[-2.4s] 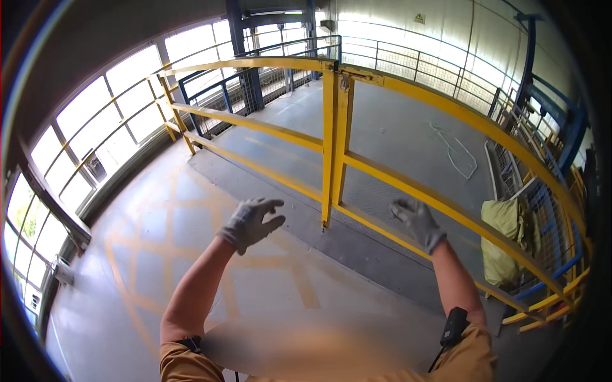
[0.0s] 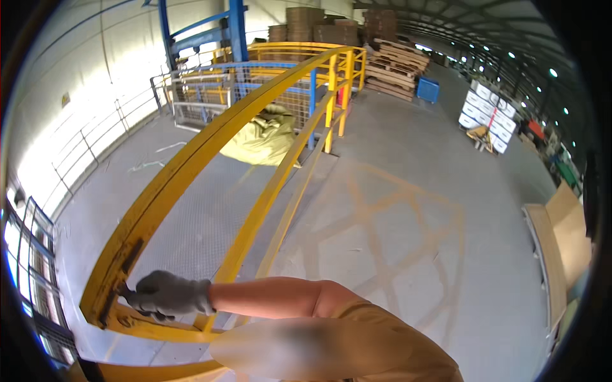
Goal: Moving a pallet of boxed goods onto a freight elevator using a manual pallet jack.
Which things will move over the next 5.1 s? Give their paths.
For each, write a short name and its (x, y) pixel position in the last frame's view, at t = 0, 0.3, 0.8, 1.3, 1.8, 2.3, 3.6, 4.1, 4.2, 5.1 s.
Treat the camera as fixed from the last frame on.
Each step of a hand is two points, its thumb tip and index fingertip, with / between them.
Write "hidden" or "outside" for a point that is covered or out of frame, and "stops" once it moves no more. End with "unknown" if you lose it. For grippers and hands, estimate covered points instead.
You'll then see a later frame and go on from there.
yellow metal swing gate: (263, 196) (361, 199) (478, 248) (527, 218) (501, 200) (504, 163) (475, 115) (456, 104) (453, 102) (317, 92)
right hand: (126, 294)/(146, 308) (216, 339)/(239, 345) (458, 311)/(452, 318) (524, 258)/(518, 267) (535, 235)/(532, 234) (502, 317)/(499, 319) (506, 211)/(505, 213) (505, 187)/(504, 189) (505, 178)/(504, 181) (500, 116)/(500, 116)

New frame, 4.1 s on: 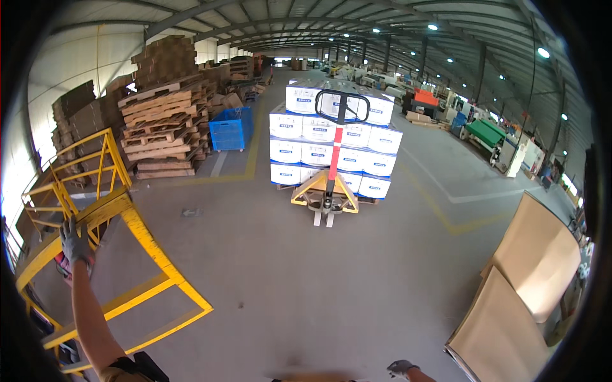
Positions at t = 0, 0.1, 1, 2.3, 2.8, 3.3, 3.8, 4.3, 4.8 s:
yellow metal swing gate: (120, 291) (120, 278) (70, 263) stops
yellow manual pallet jack: (326, 195) (326, 195) (326, 195) (337, 164) (341, 170) (345, 182) (339, 190) (342, 206) (344, 222)
pallet of white and blue boxes: (334, 141) (334, 141) (334, 141) (334, 141) (354, 121) (363, 133) (356, 137) (364, 148) (368, 160)
left hand: (84, 227)/(72, 216) (95, 221)/(80, 209) (257, 220)/(250, 224) (325, 112)/(325, 99) (339, 149)/(333, 146) (360, 213)/(351, 209) (362, 232)/(352, 227) (371, 260)/(361, 253) (389, 295)/(378, 288)
right hand: (388, 369)/(388, 371) (388, 346)/(387, 348) (352, 141)/(353, 141) (355, 115)/(358, 112) (374, 151)/(377, 149) (387, 210)/(388, 203) (392, 228)/(394, 220) (402, 251)/(406, 245) (420, 276)/(423, 270)

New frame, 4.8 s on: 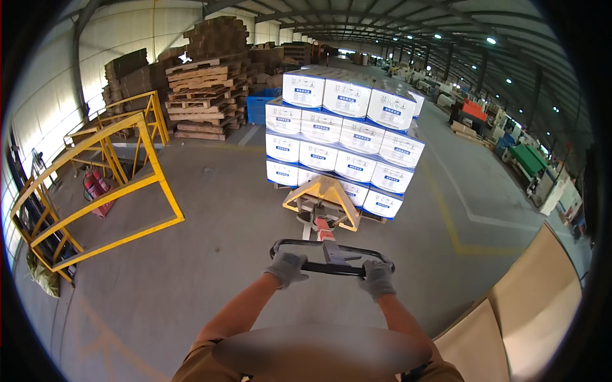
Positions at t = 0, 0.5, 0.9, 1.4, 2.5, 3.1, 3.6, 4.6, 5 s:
yellow manual pallet jack: (321, 202) (295, 203) (327, 195) (348, 192) (364, 179) (363, 128) (323, 88) (308, 143) (280, 179)
pallet of white and blue boxes: (342, 142) (332, 141) (343, 138) (345, 135) (351, 135) (351, 116) (331, 95) (319, 122) (313, 148)
left hand: (307, 277)/(302, 266) (303, 285)/(302, 269) (298, 278)/(294, 264) (283, 265)/(279, 259) (268, 238)/(268, 237) (283, 219)/(277, 208) (281, 127)/(271, 143) (349, 212)/(348, 209) (315, 246)/(328, 233)
right hand: (359, 277)/(366, 271) (361, 279)/(367, 279) (356, 280)/(362, 276) (346, 278)/(354, 274) (334, 267)/(344, 269) (383, 241)/(393, 245) (430, 180)/(445, 187) (468, 263)/(478, 259) (425, 293)/(442, 284)

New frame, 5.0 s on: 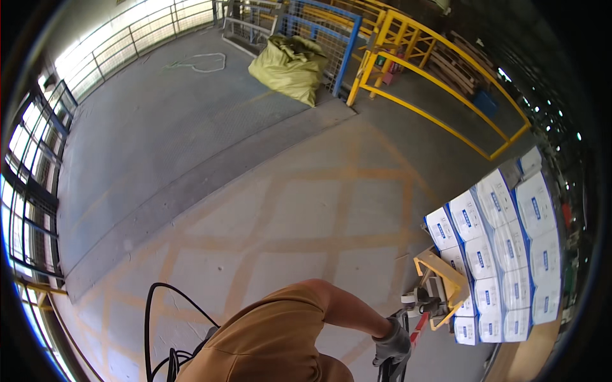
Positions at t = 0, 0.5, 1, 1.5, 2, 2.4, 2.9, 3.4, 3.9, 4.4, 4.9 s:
yellow manual pallet jack: (437, 289) (452, 283) (468, 316) (471, 286) (476, 256) (479, 213) (391, 190) (355, 185) (287, 159) (215, 211) (179, 251)
pallet of white and blue boxes: (497, 253) (512, 244) (535, 289) (549, 251) (559, 219) (564, 179) (503, 141) (458, 137) (335, 80) (196, 161) (128, 242)
left hand: (374, 363)/(386, 361) (371, 345)/(376, 338) (367, 294)/(377, 287) (383, 252)/(393, 245) (373, 229)/(383, 225) (371, 191)/(380, 192) (299, 168)/(308, 169) (248, 167)/(255, 165) (234, 154)/(241, 155) (190, 191)/(195, 189) (167, 218)/(171, 217)
right hand: outside outside (362, 353)/(365, 355) (368, 321)/(373, 326) (356, 302)/(361, 309) (345, 269)/(348, 280) (273, 234)/(274, 244) (232, 212)/(232, 218) (216, 196)/(217, 204) (180, 232)/(181, 239) (162, 256)/(164, 263)

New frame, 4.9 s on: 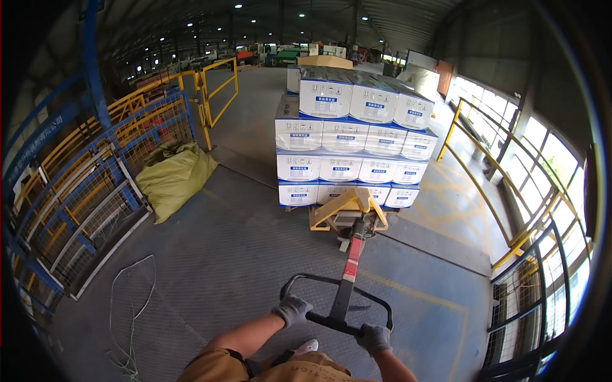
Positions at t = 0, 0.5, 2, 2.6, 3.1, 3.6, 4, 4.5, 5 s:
yellow manual pallet jack: (351, 212) (352, 246) outside hidden hidden hidden hidden hidden hidden
pallet of white and blue boxes: (354, 138) (358, 159) (315, 372) hidden hidden hidden hidden hidden hidden
left hand: (306, 316)/(304, 312) (279, 354)/(277, 349) outside unknown
right hand: (355, 333)/(362, 334) (333, 375)/(341, 375) unknown

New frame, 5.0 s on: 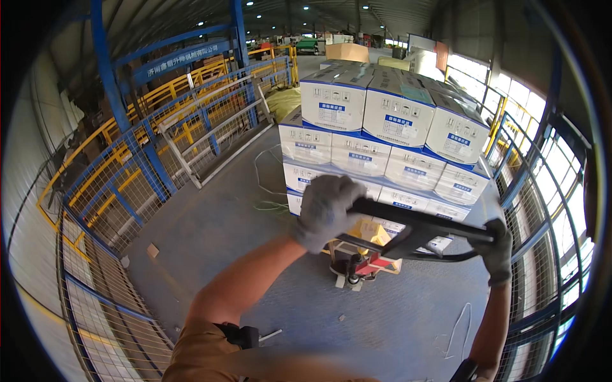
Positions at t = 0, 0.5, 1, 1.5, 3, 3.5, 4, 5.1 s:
yellow manual pallet jack: (361, 250) (330, 263) (322, 278) (317, 279) (377, 251) (410, 230) (430, 227) (434, 179)
pallet of white and blue boxes: (384, 158) (359, 161) (341, 163) (341, 168) (351, 160) (383, 170) (392, 147) (360, 117)
left hand: (359, 208)/(359, 197) (366, 152)/(363, 142) (432, 207)/(432, 197) (445, 214)/(446, 202) (466, 153)/(459, 146) (444, 132)/(438, 123) (439, 129)/(430, 125) (420, 105)/(415, 100)
right hand: (470, 242)/(482, 231) (473, 208)/(478, 207) (508, 318)/(512, 328) (499, 342)/(507, 349) (532, 241)/(537, 244) (519, 179)/(527, 178) (512, 171)/(518, 170) (488, 123)/(492, 120)

